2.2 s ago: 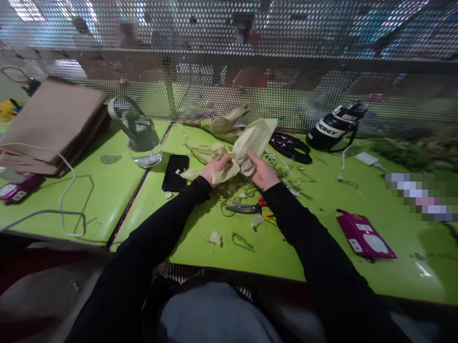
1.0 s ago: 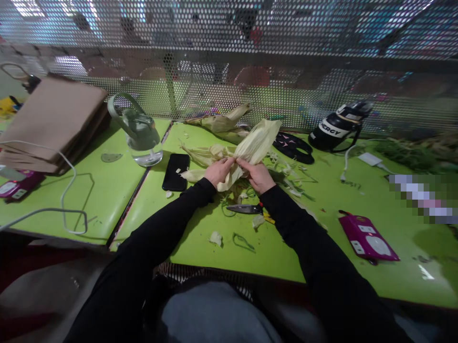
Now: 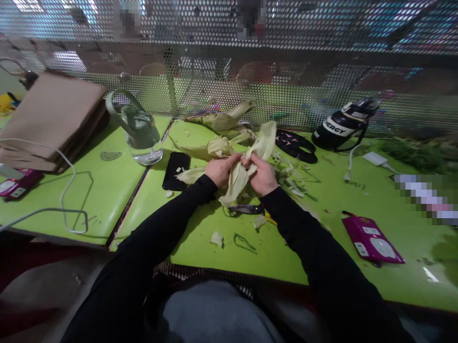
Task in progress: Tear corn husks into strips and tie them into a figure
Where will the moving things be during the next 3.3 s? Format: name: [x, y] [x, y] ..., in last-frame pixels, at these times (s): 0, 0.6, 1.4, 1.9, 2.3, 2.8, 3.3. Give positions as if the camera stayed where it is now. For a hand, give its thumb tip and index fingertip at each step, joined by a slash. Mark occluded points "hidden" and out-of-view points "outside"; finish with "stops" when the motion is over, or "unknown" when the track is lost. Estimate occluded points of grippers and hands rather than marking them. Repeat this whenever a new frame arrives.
pale corn husk leaf: [250, 162] [243, 159] [263, 150] [240, 154] [235, 165] [234, 164] [234, 152]
left hand: [236, 169]/[238, 155] [236, 170]/[235, 163] [232, 160]/[232, 148] [235, 152]/[236, 158] [230, 158]/[224, 160] [224, 149]/[219, 157] [235, 166]/[231, 162]
right hand: [248, 148]/[248, 162] [237, 155]/[235, 157] [258, 141]/[258, 157] [230, 164]/[228, 158] [241, 151]/[236, 152] [247, 149]/[240, 154] [233, 161]/[233, 155]

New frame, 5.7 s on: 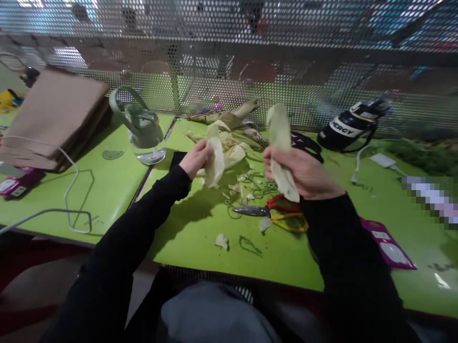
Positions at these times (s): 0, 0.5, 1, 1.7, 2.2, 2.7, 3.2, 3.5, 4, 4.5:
pale corn husk leaf: [281, 152] [241, 167] [236, 165] [248, 161] [244, 161] [246, 157] [321, 120] [297, 132] [300, 125] [260, 150]
right hand: [275, 150]/[269, 155] [233, 169]/[237, 166] [237, 170]/[247, 163] [245, 159]/[241, 156] [254, 155]/[251, 160] [244, 157]/[244, 159] [308, 126]/[307, 133] [291, 132]/[293, 139] [287, 137]/[289, 142] [256, 150]/[264, 154]

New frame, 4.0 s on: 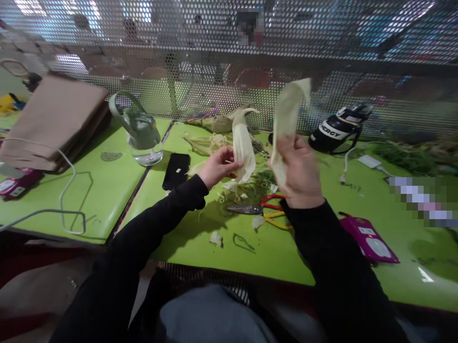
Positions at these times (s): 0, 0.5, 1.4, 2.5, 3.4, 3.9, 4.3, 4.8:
pale corn husk leaf: [285, 126] [250, 149] [233, 143] [243, 160] [239, 154] [239, 158] [233, 154] [241, 151]
left hand: [245, 164]/[236, 158] [244, 161]/[239, 159] [240, 151]/[235, 152] [237, 146]/[235, 150] [237, 163]/[237, 163] [235, 167]/[233, 167] [240, 162]/[239, 159] [232, 156]/[235, 157]
right hand: [273, 137]/[276, 142] [247, 150]/[255, 154] [237, 159]/[241, 164] [240, 157]/[245, 156] [236, 163]/[236, 158] [238, 167]/[239, 167] [247, 153]/[246, 160] [254, 151]/[253, 153]

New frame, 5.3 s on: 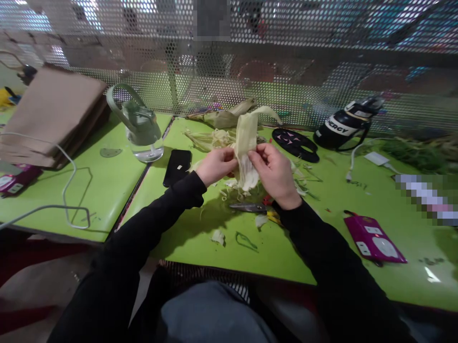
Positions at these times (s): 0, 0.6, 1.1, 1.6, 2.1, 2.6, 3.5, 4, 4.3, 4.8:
pale corn husk leaf: [246, 148] [248, 144] [245, 141] [241, 142] [245, 150] [243, 154] [245, 155] [248, 154] [250, 157] [252, 162]
narrow torn corn husk strip: hidden hidden hidden hidden hidden hidden hidden hidden [180, 120] [238, 153]
left hand: [238, 163]/[243, 163] [243, 157]/[246, 155] [237, 151]/[242, 151] [238, 148]/[238, 150] [240, 155]/[241, 156] [239, 157]/[241, 159] [236, 165]/[227, 167] [233, 160]/[231, 162] [190, 127]/[192, 129] [240, 170]/[240, 174]
right hand: [246, 153]/[249, 156] [250, 150]/[255, 154] [240, 160]/[250, 149] [234, 171]/[237, 159] [241, 157]/[246, 152] [242, 159]/[244, 160] [240, 165]/[245, 168] [241, 162]/[244, 161] unknown

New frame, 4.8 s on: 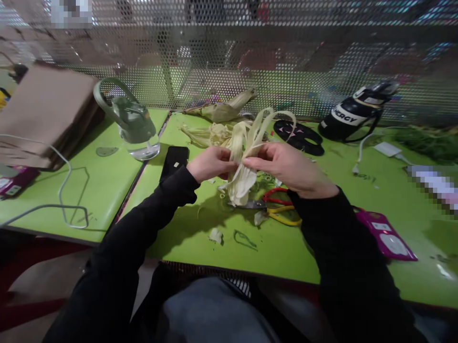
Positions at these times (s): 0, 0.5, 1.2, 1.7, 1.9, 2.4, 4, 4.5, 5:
pale corn husk leaf: [250, 157] [255, 153] [256, 150] [257, 149] [258, 148] [257, 148] [244, 154] [246, 160] [242, 172]
narrow torn corn husk strip: [235, 148] [229, 150] [231, 145] [228, 142] [227, 142] [222, 137] [211, 155] stops
left hand: [239, 166]/[238, 170] [235, 153]/[239, 156] [241, 157]/[234, 161] [238, 151]/[232, 156] [240, 155]/[235, 157] [229, 142]/[228, 149] [245, 156]/[246, 163] [246, 164]/[253, 168] [252, 158]/[257, 165]
right hand: [240, 161]/[237, 163] [245, 153]/[245, 155] [244, 158]/[243, 148] [248, 157]/[246, 145] [250, 155]/[249, 142] [251, 156]/[249, 142] [234, 167]/[243, 147] [255, 140]/[254, 143] [247, 141]/[247, 147]

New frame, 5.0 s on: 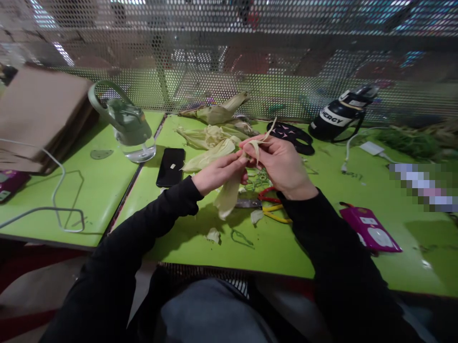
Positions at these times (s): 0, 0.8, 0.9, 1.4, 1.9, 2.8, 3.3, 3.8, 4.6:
pale corn husk leaf: [237, 171] [239, 162] [238, 160] [231, 159] [231, 162] [226, 169] [222, 161] [208, 148] [207, 149]
left hand: [247, 159]/[252, 165] [247, 156]/[247, 168] [245, 153]/[247, 166] [238, 153]/[237, 164] [242, 156]/[240, 169] [239, 162]/[245, 171] [237, 150]/[239, 161] [217, 126]/[221, 138] [220, 128]/[224, 141]
right hand: [241, 142]/[242, 148] [254, 144]/[256, 145] [258, 139]/[262, 140] [242, 156]/[240, 141] [249, 147]/[248, 153] [241, 155]/[238, 160] [247, 147]/[244, 143] [226, 190]/[226, 194] [218, 206]/[221, 208]

